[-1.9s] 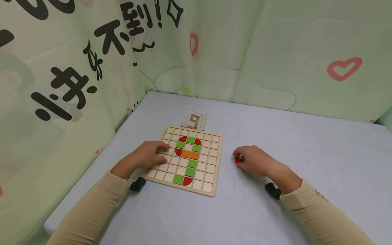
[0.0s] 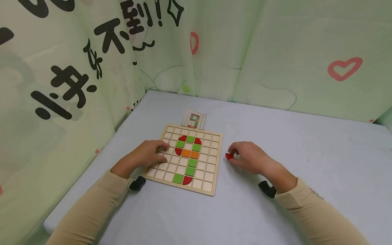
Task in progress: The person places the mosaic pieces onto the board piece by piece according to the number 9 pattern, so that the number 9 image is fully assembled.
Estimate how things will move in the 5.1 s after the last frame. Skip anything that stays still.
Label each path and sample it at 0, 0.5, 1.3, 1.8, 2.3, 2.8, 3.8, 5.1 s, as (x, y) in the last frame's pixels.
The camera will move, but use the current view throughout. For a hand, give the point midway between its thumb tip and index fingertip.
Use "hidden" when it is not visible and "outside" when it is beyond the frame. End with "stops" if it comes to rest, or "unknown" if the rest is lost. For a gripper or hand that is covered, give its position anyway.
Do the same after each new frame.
red quarter-circle mosaic piece: (229, 156) (207, 159) (183, 168) (173, 170) (170, 176) stops
right hand: (235, 156) (213, 161) (188, 168) (180, 170) (179, 176) (178, 176) (178, 177) (178, 172)

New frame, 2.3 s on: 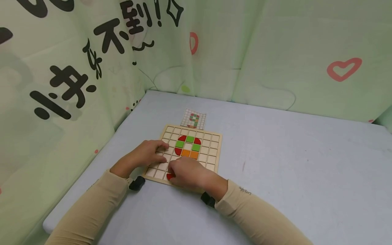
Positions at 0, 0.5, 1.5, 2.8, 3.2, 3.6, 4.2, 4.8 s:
right hand: (178, 176) (177, 176) (177, 177) (178, 172) (186, 162) (195, 159) (207, 155) unknown

